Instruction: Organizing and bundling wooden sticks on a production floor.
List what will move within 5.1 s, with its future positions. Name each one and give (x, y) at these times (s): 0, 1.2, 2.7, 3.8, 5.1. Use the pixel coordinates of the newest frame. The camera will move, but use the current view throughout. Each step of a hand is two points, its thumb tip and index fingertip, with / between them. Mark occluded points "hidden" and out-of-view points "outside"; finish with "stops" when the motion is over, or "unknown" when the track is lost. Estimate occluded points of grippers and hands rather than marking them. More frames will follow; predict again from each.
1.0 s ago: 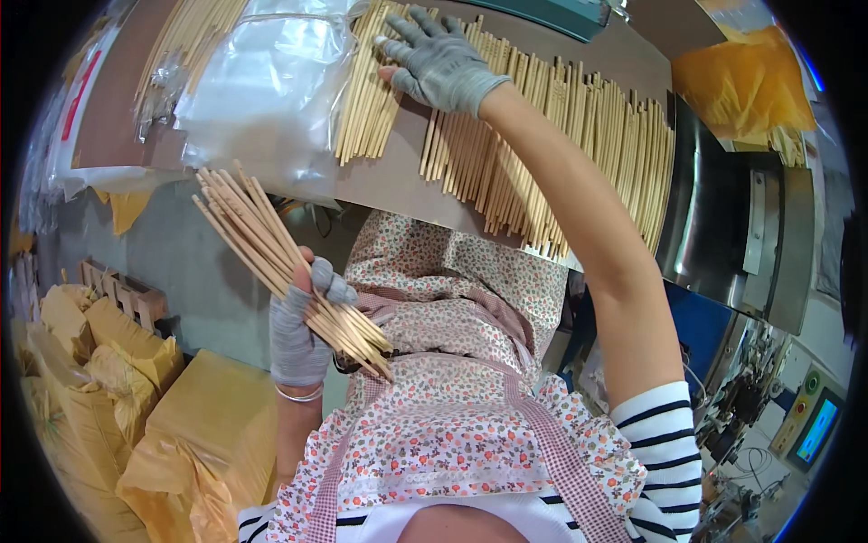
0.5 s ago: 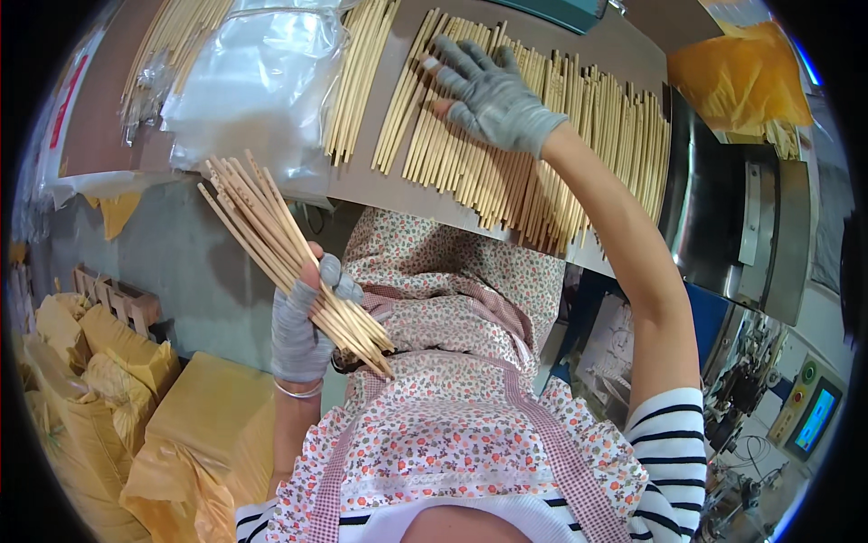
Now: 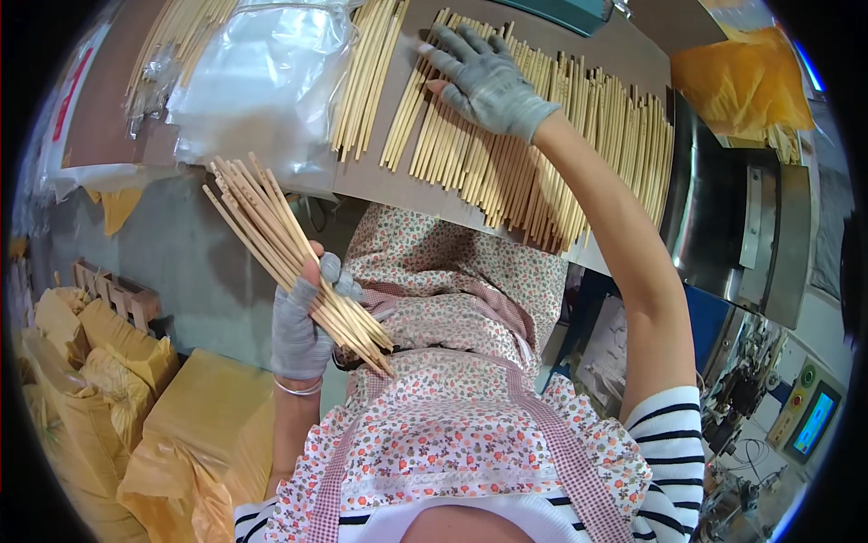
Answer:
bundle of wooden sticks: (294, 266) (297, 269) (290, 267) (305, 269) (277, 239)
small batch of loose wooden sticks: (366, 76) (366, 76) (371, 76) (385, 83) (384, 77)
left hand: (306, 266)/(320, 245) (306, 263)/(320, 249) (305, 272)/(313, 247) (317, 269)/(326, 251) (311, 255)/(309, 215)
right hand: (432, 88)/(423, 44) (436, 91)/(418, 87) (390, 68)/(379, 50) (398, 112)/(379, 107) (372, 67)/(360, 63)

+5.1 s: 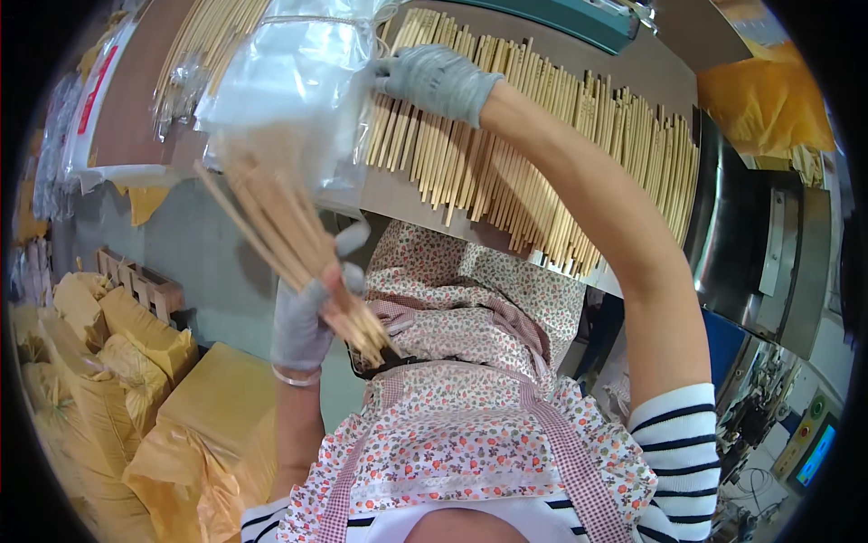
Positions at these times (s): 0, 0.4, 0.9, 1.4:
bundle of wooden sticks: (301, 252) (265, 206) stops
left hand: (333, 271)/(333, 230) (281, 199)/(285, 185) (262, 197)/(269, 183) (263, 199)/(269, 183)
right hand: (398, 83)/(386, 77) (424, 102)/(410, 90) (406, 103)/(392, 90) (403, 103)/(399, 90)

